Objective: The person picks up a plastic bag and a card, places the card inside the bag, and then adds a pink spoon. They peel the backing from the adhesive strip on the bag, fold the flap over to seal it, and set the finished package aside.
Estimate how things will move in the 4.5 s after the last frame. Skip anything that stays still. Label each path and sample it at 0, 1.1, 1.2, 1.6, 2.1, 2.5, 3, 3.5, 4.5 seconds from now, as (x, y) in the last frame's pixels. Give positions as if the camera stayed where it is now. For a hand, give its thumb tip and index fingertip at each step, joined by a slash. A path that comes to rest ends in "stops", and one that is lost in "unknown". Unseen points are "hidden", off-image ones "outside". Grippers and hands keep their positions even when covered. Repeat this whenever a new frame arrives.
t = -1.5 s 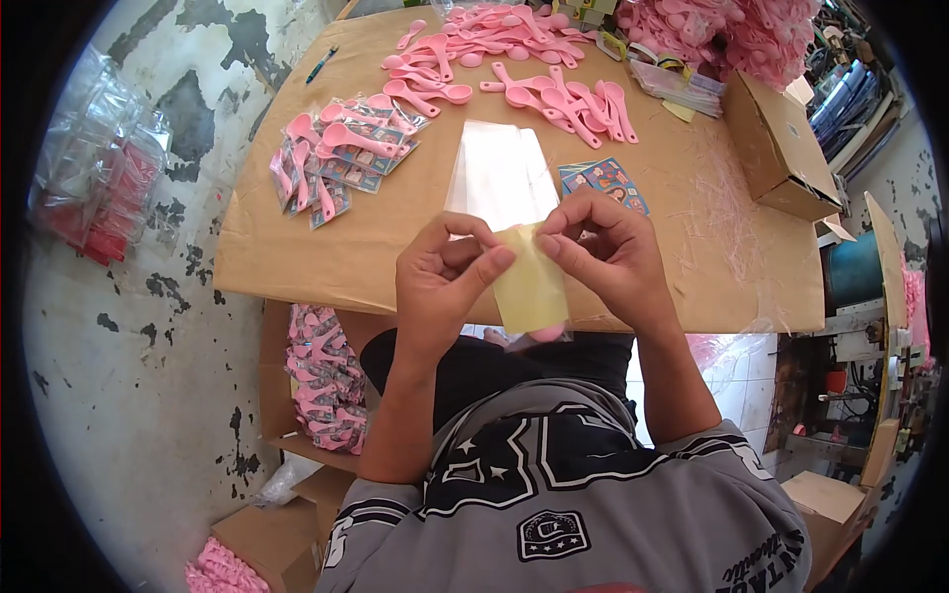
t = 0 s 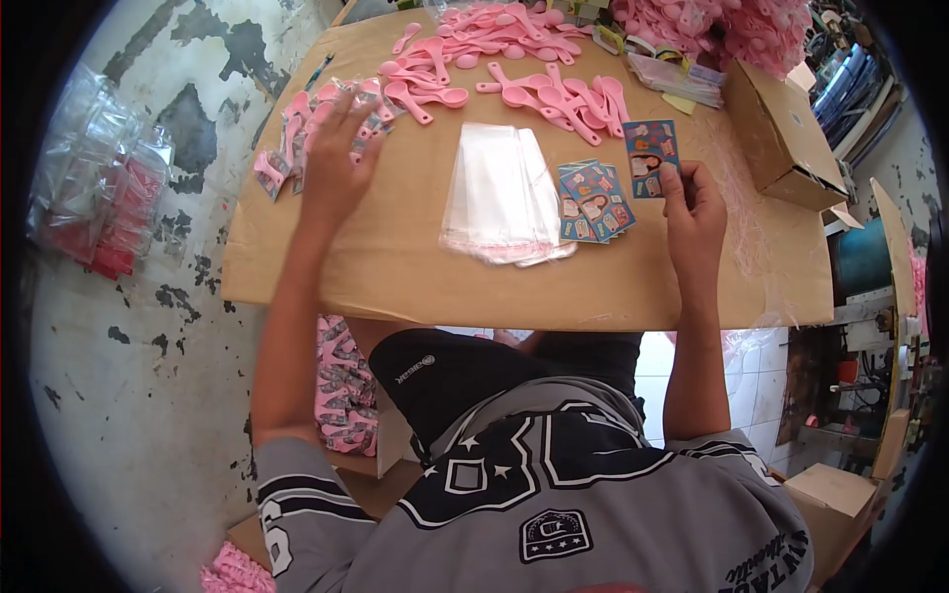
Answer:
blue illustrated card: (651, 157) (624, 164) (614, 167) (581, 189) (529, 230) (528, 210) (497, 210) (493, 232) (442, 235)
clear plastic bag: (483, 188) (428, 192) (424, 186) (422, 188) (437, 206) (459, 213) (483, 218) (496, 250) (423, 261)
left hand: (389, 141)/(376, 108) (417, 190)/(416, 184) (410, 185)/(413, 181) (394, 193)/(396, 196) (424, 190)/(434, 171) (466, 202)/(471, 178) (496, 218)/(497, 192) (471, 208)/(441, 145) (434, 206)/(441, 160)
right hand: (662, 169)/(663, 179) (641, 176)/(637, 181) (633, 180)/(628, 185) (603, 198)/(600, 199) (554, 239)/(550, 233) (548, 223)/(546, 218) (548, 220)/(553, 212) (522, 241)/(522, 241) (481, 246)/(510, 235)

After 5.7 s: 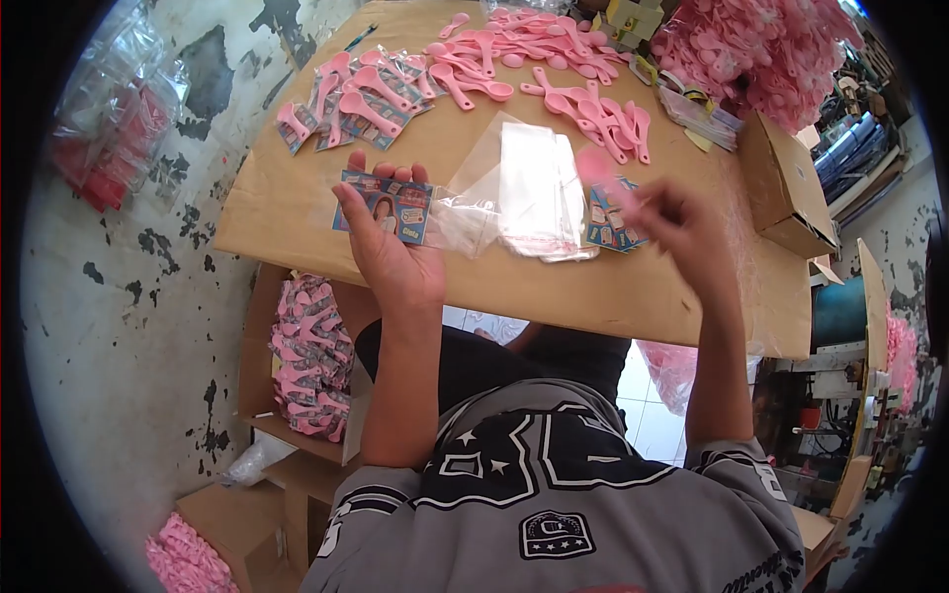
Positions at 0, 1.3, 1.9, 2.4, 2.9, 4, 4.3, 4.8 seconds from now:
blue illustrated card: (383, 208) (494, 220) (586, 232) (559, 266) (559, 281) (570, 279) (537, 263) (566, 245)
clear plastic bag: (400, 211) (496, 224) (579, 231) (560, 249) (563, 260) (574, 266) (537, 254) (566, 236)
pink plastic spoon: (611, 187) (482, 207) (602, 199) (543, 312) hidden hidden hidden (559, 287)
left hand: (333, 191)/(357, 157) (484, 176)/(511, 161) (508, 188)/(538, 171) (569, 230)/(549, 165) (572, 258)/(565, 185) (577, 258)/(557, 185) (543, 230)/(539, 204) (569, 217)/(571, 195)
right hand: (633, 213)/(633, 206) (609, 270)/(610, 242) (597, 232)/(599, 188) (601, 209)/(610, 186) (583, 194)/(590, 182) (663, 171)/(669, 161) (763, 176)/(747, 161) (626, 219)/(613, 209)

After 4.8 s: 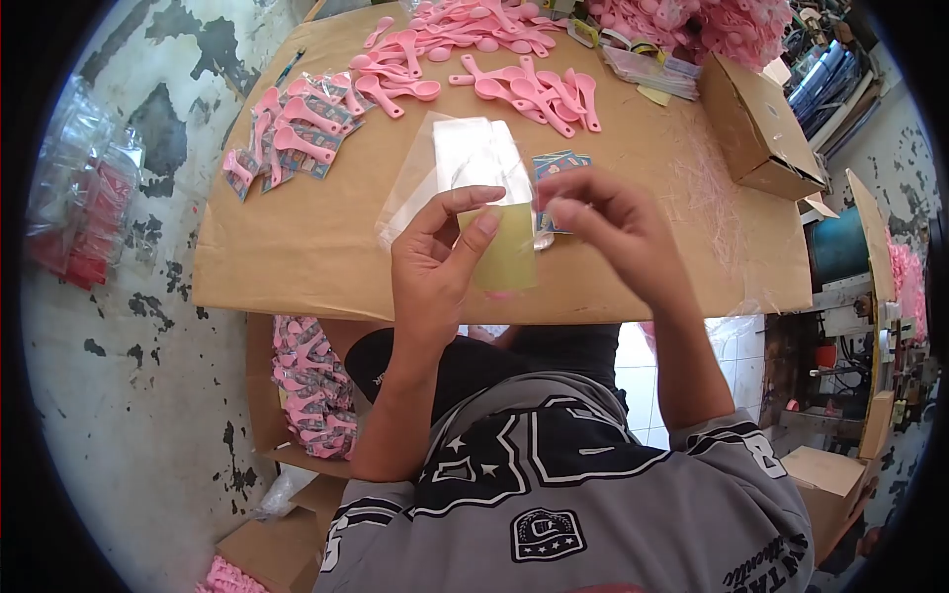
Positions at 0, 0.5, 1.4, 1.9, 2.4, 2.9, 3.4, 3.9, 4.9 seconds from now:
blue illustrated card: (498, 248) (497, 237) (517, 253) (509, 246) (318, 177) (323, 184) stops
clear plastic bag: (498, 237) (496, 230) (517, 256) (509, 246) (317, 179) stops
pink plastic spoon: (498, 294) (494, 281) (516, 297) (401, 231) (315, 182) stops
blue illustrated card: (564, 178) (564, 178) (564, 178) (564, 178) (564, 178) (588, 177) (626, 157) (532, 234) (510, 189)
clear plastic bag: (414, 181) (414, 181) (414, 181) (414, 181) (414, 181) (420, 192) (395, 176) (425, 189) (507, 201)
left hand: (493, 218)/(495, 192) (470, 208)/(473, 188) (465, 232)/(472, 221) (502, 251)/(498, 207) (320, 186)/(317, 156) (409, 178)/(389, 181) (388, 155)/(389, 150) (429, 185)/(426, 165) (492, 195)/(477, 159)
right hand: (560, 206)/(547, 196) (624, 179)/(607, 175) (554, 211)/(535, 219) (541, 223)/(546, 180) (688, 145)/(691, 133) (586, 194)/(605, 200) (627, 169)/(624, 166) (546, 226)/(536, 222) (528, 198)/(522, 198)

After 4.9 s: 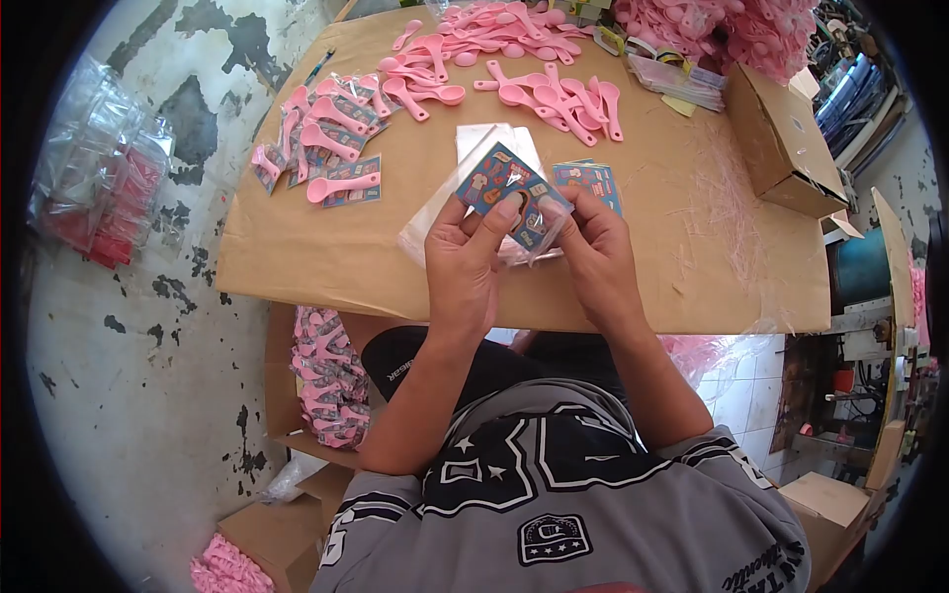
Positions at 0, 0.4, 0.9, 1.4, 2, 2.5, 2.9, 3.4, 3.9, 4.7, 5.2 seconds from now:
blue illustrated card: (513, 197) (460, 227) (407, 222) (401, 211) (363, 232) (372, 222) (440, 220) (458, 227) (473, 251) (526, 265) (511, 286)
clear plastic bag: (517, 208) (481, 234) (442, 231) (407, 218) (365, 239) (376, 230) (455, 231) (465, 234) (505, 277) (530, 246) (523, 262)
pink plastic spoon: (611, 110) (611, 110) (611, 110) (611, 110) (621, 101) (479, 243) (454, 221) (460, 215) (484, 234) (540, 226) (539, 254)
left hand: (505, 201)/(493, 166) (459, 190)/(439, 129) (439, 196)/(454, 153) (382, 191)/(408, 152) (337, 215)/(360, 174) (351, 206)/(377, 166) (407, 195)/(444, 162) (444, 186)/(480, 166) (470, 198)/(513, 183) (542, 239)/(533, 176) (537, 268)/(532, 189)
right hand: (541, 206)/(536, 205) (503, 237)/(527, 250) (480, 226)/(512, 232) (642, 166)/(640, 161) (630, 114)/(639, 113) (519, 275)/(512, 253) (514, 256)/(525, 249) (524, 272)/(523, 250) (517, 256)/(489, 242) (565, 193)/(565, 163) (562, 196)/(559, 177)

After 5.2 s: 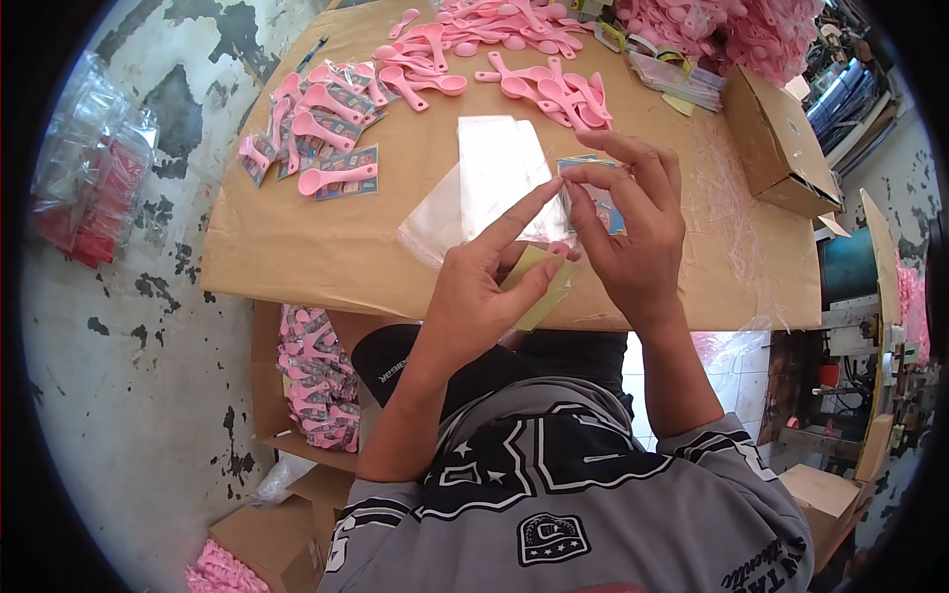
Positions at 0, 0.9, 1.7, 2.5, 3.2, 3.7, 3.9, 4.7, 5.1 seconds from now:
blue illustrated card: (535, 286) (528, 256) (549, 274) (531, 237) (326, 151) (315, 138) stops
clear plastic bag: (544, 261) (531, 244) (549, 273) (531, 234) (323, 149) (312, 137) stops
pink plastic spoon: (558, 252) (533, 214) (546, 230) (522, 204) (319, 143) (308, 136) stops
blue illustrated card: (592, 193) (592, 193) (592, 193) (592, 193) (595, 195) (620, 178) (635, 171) stops
clear plastic bag: (434, 218) (434, 218) (434, 218) (434, 218) (434, 218) (450, 210) (443, 172) (423, 176) (427, 174)
left hand: (552, 266)/(547, 184) (532, 222)/(536, 190) (503, 241)/(511, 230) (504, 240)/(508, 185) (330, 177)/(347, 154) (455, 201)/(432, 195) (441, 194)/(425, 184) (436, 175)/(419, 173) (423, 157)/(419, 171)
right hand: (579, 192)/(579, 173) (576, 215)/(562, 207) (599, 231)/(585, 238) (576, 244)/(577, 216) (598, 205)/(632, 211) (622, 185)/(632, 198) (636, 177)/(634, 186) (636, 182)/(634, 191) (641, 182)/(638, 193)

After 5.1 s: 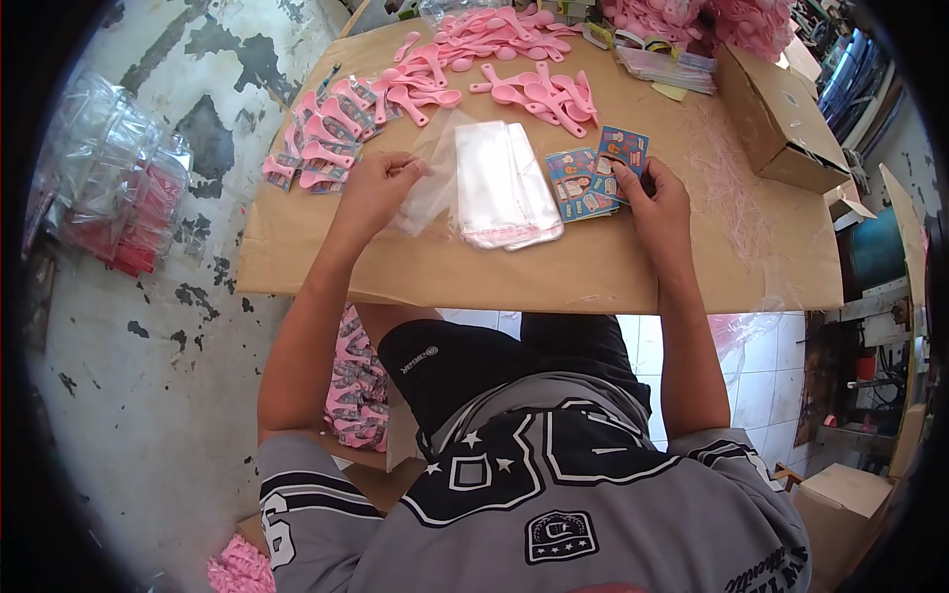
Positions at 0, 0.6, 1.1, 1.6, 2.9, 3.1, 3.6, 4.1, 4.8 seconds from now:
blue illustrated card: (618, 163) (615, 145) (510, 203) (514, 205) (462, 211) (448, 207) (409, 210) (368, 233) (410, 212)
clear plastic bag: (426, 178) (410, 181) (450, 180) (482, 185) (476, 215) (468, 218) (407, 213) (370, 236) (429, 216)
pink plastic spoon: (586, 96) (586, 96) (586, 96) (586, 96) (586, 96) (586, 96) (586, 96) (586, 95) (450, 222)
left hand: (420, 163)/(420, 176) (409, 171)/(420, 155) (451, 175)/(457, 151) (479, 175)/(483, 153) (423, 175)/(419, 135) (439, 182)/(442, 143) (387, 184)/(402, 169) (342, 213)/(355, 187) (375, 195)/(396, 166)
right hand: (621, 165)/(622, 177) (626, 166)/(624, 161) (533, 209)/(529, 211) (543, 207)/(538, 199) (498, 220)/(501, 219) (488, 221)/(516, 226) (561, 176)/(565, 174) (594, 104)/(605, 102) (507, 230)/(506, 221)

